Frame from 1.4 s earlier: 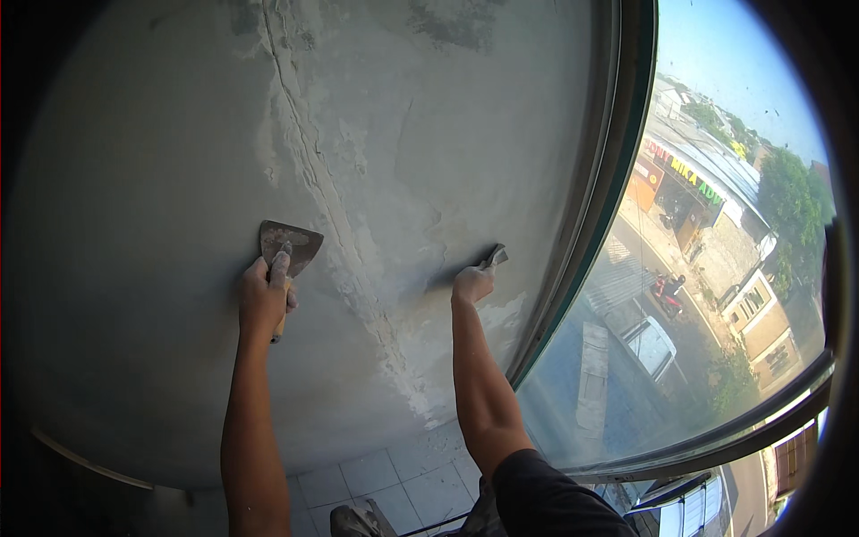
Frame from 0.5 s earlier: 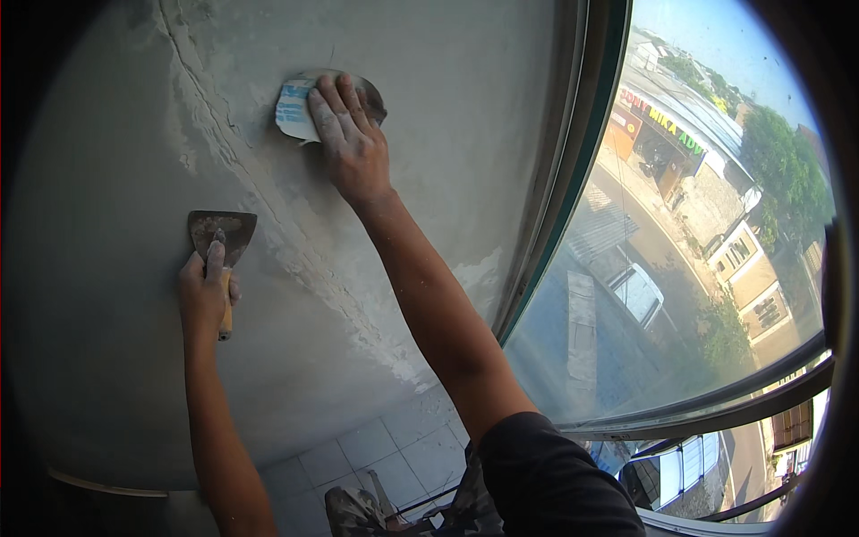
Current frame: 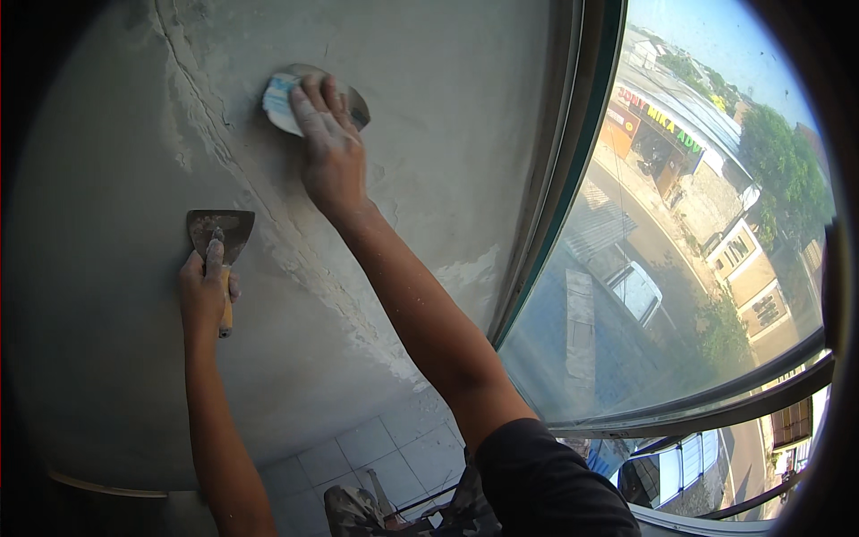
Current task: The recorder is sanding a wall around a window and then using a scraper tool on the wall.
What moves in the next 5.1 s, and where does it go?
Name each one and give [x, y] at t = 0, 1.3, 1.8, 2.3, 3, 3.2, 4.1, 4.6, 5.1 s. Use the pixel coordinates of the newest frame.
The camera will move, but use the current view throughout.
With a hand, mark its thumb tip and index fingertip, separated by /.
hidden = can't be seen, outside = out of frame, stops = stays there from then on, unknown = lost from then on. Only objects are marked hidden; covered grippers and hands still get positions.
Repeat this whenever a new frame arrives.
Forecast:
metal scraper with wooden handle: [220, 246] [215, 244] [208, 246] [219, 243] [228, 242] [237, 235] [236, 235] [234, 233] [250, 226]
sandpaper sheet with blue print: [313, 103] [387, 161] [449, 161] [317, 106] [253, 110] [379, 172] [426, 247] [427, 265] [440, 267]
left hand: [219, 238]/[224, 264] [215, 238]/[222, 263] [209, 241]/[218, 264] [217, 235]/[225, 262] [227, 240]/[232, 265] [233, 234]/[238, 260] [232, 232]/[239, 257] [238, 226]/[242, 253] [244, 224]/[247, 251]
right hand: [324, 137]/[318, 101] [404, 182]/[405, 147] [447, 192]/[459, 160] [324, 139]/[319, 104] [272, 147]/[267, 103] [371, 201]/[376, 164] [406, 254]/[424, 239] [414, 269]/[429, 259] [414, 274]/[429, 264]

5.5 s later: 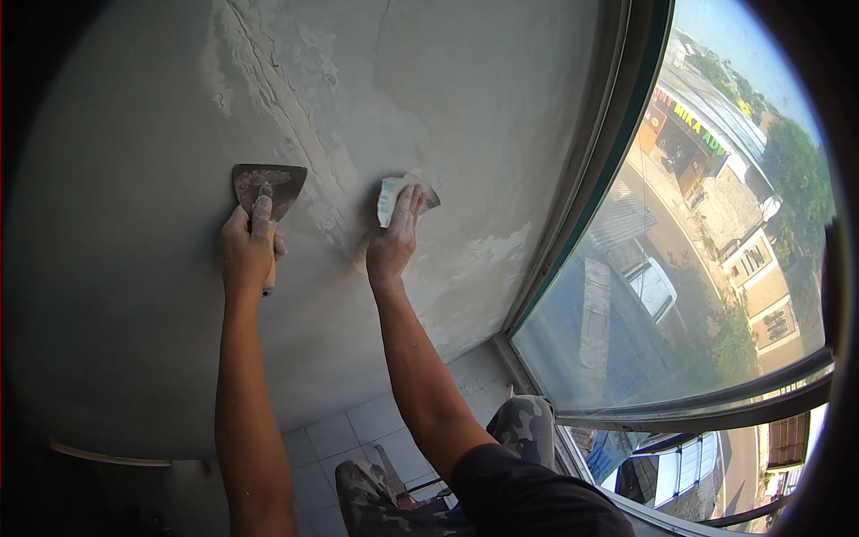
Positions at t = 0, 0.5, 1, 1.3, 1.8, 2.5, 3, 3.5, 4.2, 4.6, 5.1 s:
metal scraper with wooden handle: [267, 200] [262, 201] [291, 194] [263, 192] [265, 200] [309, 268] [322, 334] [332, 330] stops
sandpaper sheet with blue print: [404, 199] [413, 213] [458, 246] [324, 160] [442, 242] [330, 60] [399, 119] [298, 8] outside [380, 238] outside
left hand: [266, 194]/[271, 221] [262, 198]/[267, 220] [293, 188]/[293, 213] [267, 196]/[268, 223] [265, 195]/[268, 219] [311, 271]/[317, 296] [321, 334]/[330, 351] [332, 331]/[342, 350] stops
right hand: [393, 225]/[415, 192] [397, 236]/[412, 211] [436, 254]/[441, 247] [341, 182]/[339, 136] [435, 256]/[444, 239] [334, 93]/[303, 64] [408, 133]/[374, 96] [291, 48]/[249, 25] unknown

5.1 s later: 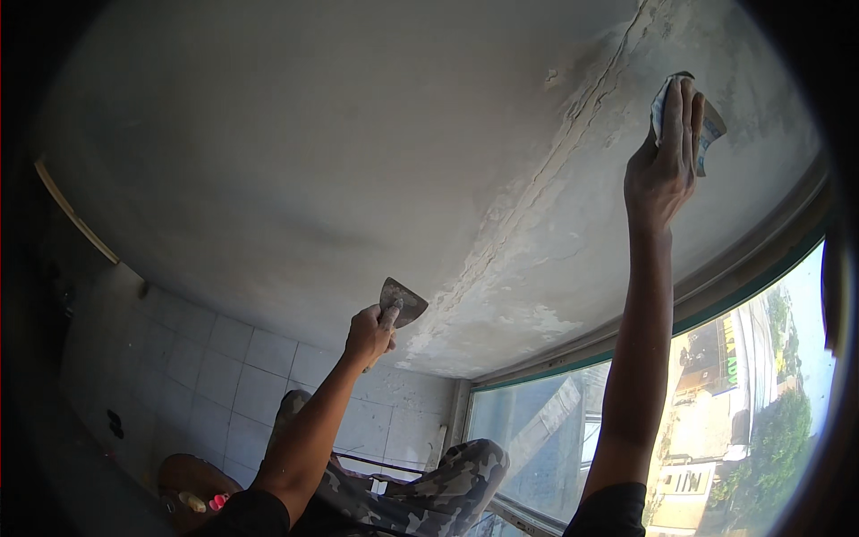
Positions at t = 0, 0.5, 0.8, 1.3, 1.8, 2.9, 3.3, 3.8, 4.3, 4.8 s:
metal scraper with wooden handle: [397, 307] [400, 305] [391, 314] [438, 237] [374, 255] [347, 287] [296, 304] [309, 308] [317, 311] [334, 321]
sandpaper sheet with blue print: [686, 124] [480, 329] [492, 353] [468, 378] [707, 142] [610, 11] [666, 208] [601, 280] [603, 272] [549, 369]
left hand: [397, 306]/[392, 326] [392, 306]/[391, 321] [392, 320]/[390, 329] [428, 262]/[426, 245] [371, 276]/[343, 222] [345, 300]/[321, 257] [294, 314]/[276, 278] [305, 318]/[290, 276] [311, 324]/[296, 280] [341, 351]/[314, 295]
right hand: [656, 125]/[663, 86] [470, 331]/[463, 318] [504, 344]/[498, 341] [487, 375]/[483, 365] [699, 144]/[709, 133] [599, 27]/outside [646, 185]/[671, 184] [593, 265]/[604, 264] [582, 274]/[598, 263] [566, 379]/[566, 367]

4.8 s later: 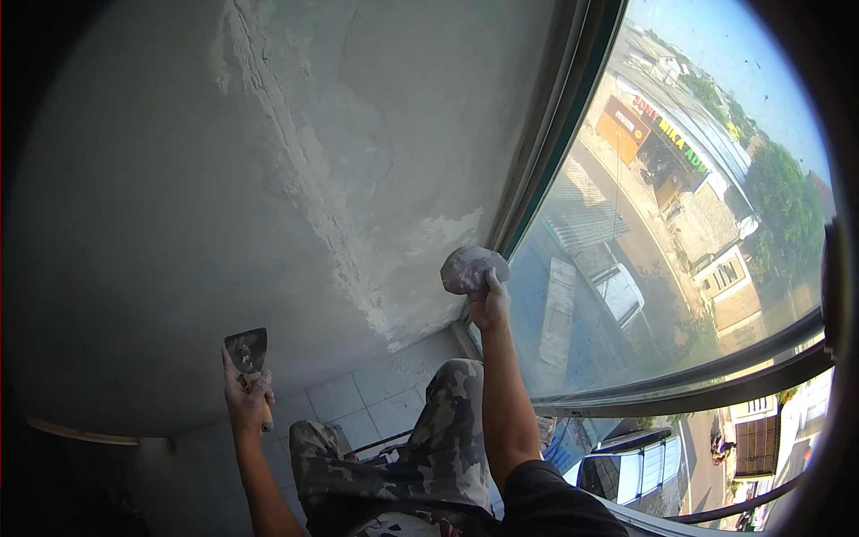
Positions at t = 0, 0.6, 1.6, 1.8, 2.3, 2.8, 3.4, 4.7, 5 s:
metal scraper with wooden handle: [250, 356] [245, 324] [277, 165] [294, 145] [301, 161] [295, 208] [355, 348] [320, 155] [318, 176]
sandpaper sheet with blue print: [472, 270] [535, 326] hidden hidden hidden [555, 400] [376, 342] outside [273, 5]
left hand: [266, 374]/[227, 347] [258, 346]/[210, 310] [279, 190]/[250, 149] [298, 177]/[265, 137] [312, 183]/[266, 157] [322, 225]/[278, 196] [369, 357]/[384, 366] [226, 9]/outside [253, 32]/outside
right hand: [495, 268]/[490, 257] [551, 318]/[548, 312] [514, 468]/[509, 472] [518, 463]/[516, 465] [539, 450]/[543, 449] [565, 398]/[573, 390] [387, 345]/[385, 339] [319, 190]/[325, 147] [317, 197]/[315, 163]

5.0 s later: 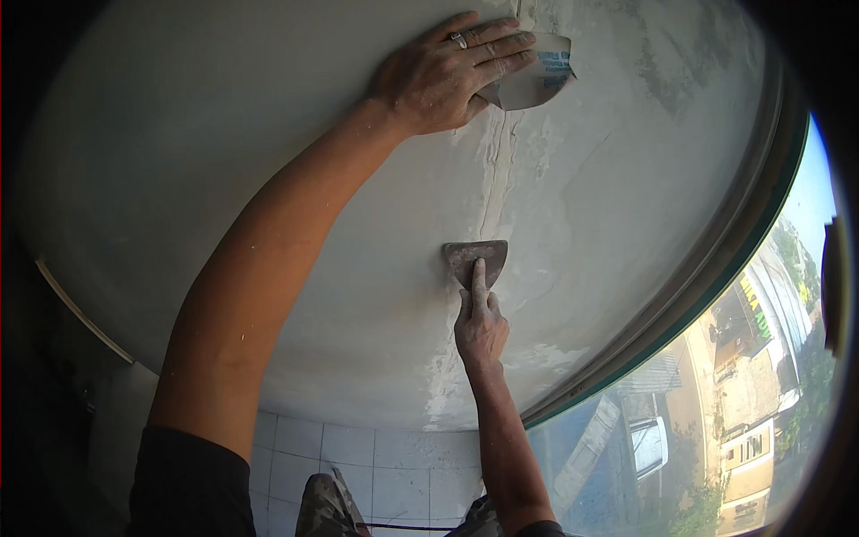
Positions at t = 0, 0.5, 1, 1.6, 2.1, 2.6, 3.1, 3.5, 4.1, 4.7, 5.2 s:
metal scraper with wooden handle: [476, 268] [476, 258] [476, 257] [483, 229] [480, 255] [483, 212] [484, 231] [487, 233] [488, 222] [493, 201] [494, 182]
left hand: [493, 88]/[533, 57] [491, 85]/[530, 43] [489, 89]/[526, 46] [486, 95]/[524, 49] [492, 103]/[531, 54] [486, 105]/[522, 51] [499, 106]/[533, 63] [492, 113]/[535, 72] [485, 115]/[533, 72] [489, 115]/[534, 71] [497, 114]/[525, 70]
right hand: [464, 288]/[481, 256] [464, 282]/[479, 247] [463, 283]/[479, 249] [466, 262]/[483, 225] [468, 273]/[484, 237] [470, 247]/[485, 206] [472, 254]/[487, 214] [476, 253]/[491, 215] [474, 243]/[489, 205] [475, 229]/[493, 188] [479, 215]/[496, 172]

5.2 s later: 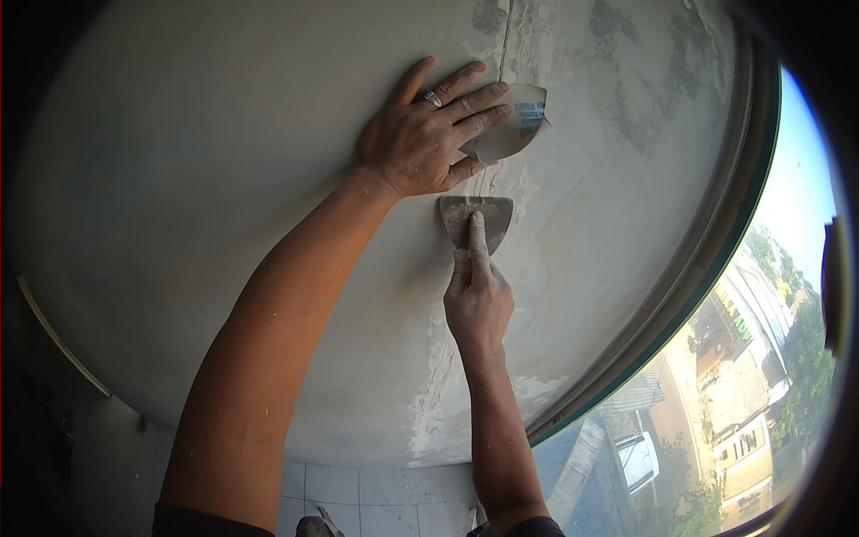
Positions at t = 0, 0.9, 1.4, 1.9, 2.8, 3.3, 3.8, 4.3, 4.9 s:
metal scraper with wooden handle: [476, 227] [475, 217] [483, 228] [481, 207] [481, 206] [490, 185] [482, 220] [487, 185] [487, 190]
sandpaper sheet with blue print: [505, 124] [502, 115] [510, 120] [503, 118] [502, 116] [506, 110] [478, 39] [478, 45] [478, 47]
left hand: [480, 162]/[508, 118] [479, 147]/[499, 113] [482, 154]/[498, 122] [483, 151]/[500, 115] [482, 142]/[496, 116] [483, 134]/[495, 109] [437, 66]/[470, 41] [436, 85]/[474, 51] [443, 87]/[481, 54]
right hand: [462, 259]/[479, 218] [464, 249]/[480, 208] [468, 250]/[484, 211] [468, 239]/[482, 196] [466, 231]/[480, 190] [467, 221]/[483, 179] [469, 239]/[480, 202] [471, 213]/[486, 175] [474, 218]/[488, 177]

